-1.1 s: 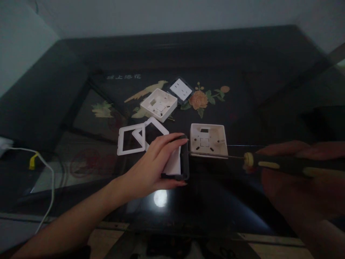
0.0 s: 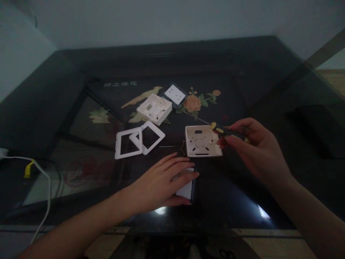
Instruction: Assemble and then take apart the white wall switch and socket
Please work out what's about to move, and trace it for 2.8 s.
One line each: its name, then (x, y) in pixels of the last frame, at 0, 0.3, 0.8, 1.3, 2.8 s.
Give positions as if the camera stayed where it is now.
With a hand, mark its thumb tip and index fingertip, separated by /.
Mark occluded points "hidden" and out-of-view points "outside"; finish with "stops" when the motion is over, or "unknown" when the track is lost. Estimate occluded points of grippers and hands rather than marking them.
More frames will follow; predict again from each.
black and yellow screwdriver: (221, 129) (220, 131) (218, 131) (220, 130) (200, 154)
white switch rocker cover: (185, 183) (187, 182) (185, 176) (173, 167) hidden
left hand: (192, 206)/(198, 175) (192, 200)/(196, 181) (190, 197)/(197, 190) (179, 178)/(185, 165) (173, 165)/(172, 160)
right hand: (224, 137)/(232, 130) (223, 138)/(230, 130) (222, 140)/(227, 131) (224, 137)/(227, 128) (199, 178)/(194, 159)

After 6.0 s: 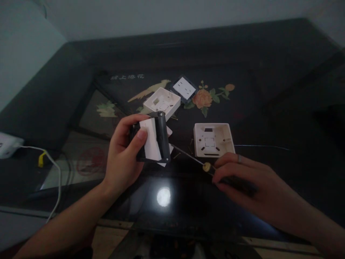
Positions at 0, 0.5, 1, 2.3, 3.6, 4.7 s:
dark gray switch module: (151, 138) (182, 165) (186, 176) (231, 140) (206, 163) (189, 198)
white switch rocker cover: (150, 139) (188, 163) (195, 183) (173, 184) stops
left hand: (152, 129)/(147, 121) (194, 193)/(188, 144) (200, 207)/(197, 160) (159, 188)/(185, 171) (188, 184)/(187, 138) (188, 170)/(190, 176)
right hand: (221, 179)/(213, 186) (217, 177)/(200, 174) (216, 183)/(205, 155) (248, 143)/(246, 125) (224, 165)/(219, 153) (202, 206)/(190, 176)

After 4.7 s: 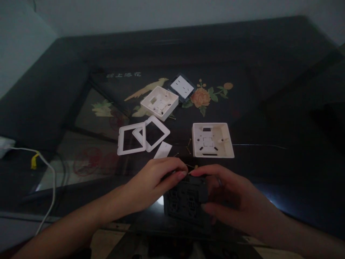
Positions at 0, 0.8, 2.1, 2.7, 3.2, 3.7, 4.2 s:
dark gray switch module: (187, 199) (201, 174) (211, 140) stops
left hand: (185, 172)/(188, 176) (189, 200)/(188, 145) (203, 159)/(204, 123) (201, 157)/(204, 122) (201, 158)/(204, 122) (186, 127)/(189, 117) (174, 154)/(175, 153)
right hand: (200, 208)/(188, 177) (219, 173)/(207, 147) (223, 157)/(218, 126) (228, 157)/(221, 123) (227, 153)/(222, 123) (235, 147)/(232, 122) (227, 192)/(224, 181)

